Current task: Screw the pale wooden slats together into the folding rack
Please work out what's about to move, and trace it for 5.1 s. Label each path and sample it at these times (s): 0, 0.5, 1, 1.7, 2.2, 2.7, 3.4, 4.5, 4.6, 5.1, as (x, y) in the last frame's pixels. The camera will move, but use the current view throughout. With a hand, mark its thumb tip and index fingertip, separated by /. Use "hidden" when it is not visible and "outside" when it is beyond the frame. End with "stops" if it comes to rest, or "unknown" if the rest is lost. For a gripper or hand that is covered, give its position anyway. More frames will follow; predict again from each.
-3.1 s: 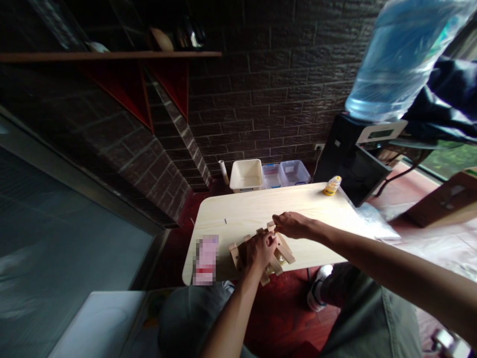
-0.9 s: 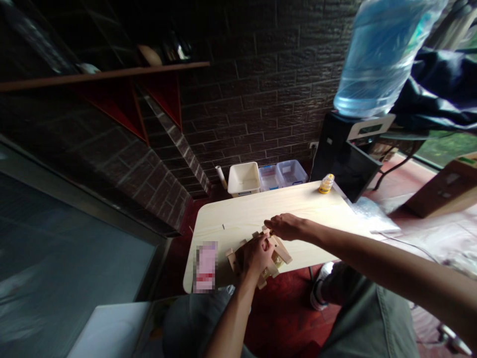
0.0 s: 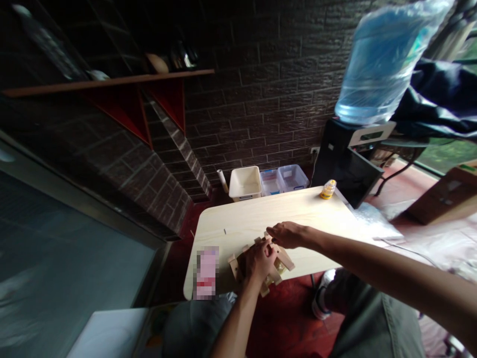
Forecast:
right hand: (276, 241)/(271, 235) (277, 240)/(280, 240) (276, 241)/(272, 237) (276, 237)/(274, 233) (277, 240)/(276, 233) (274, 238)/(271, 231) (273, 239)/(272, 234) stops

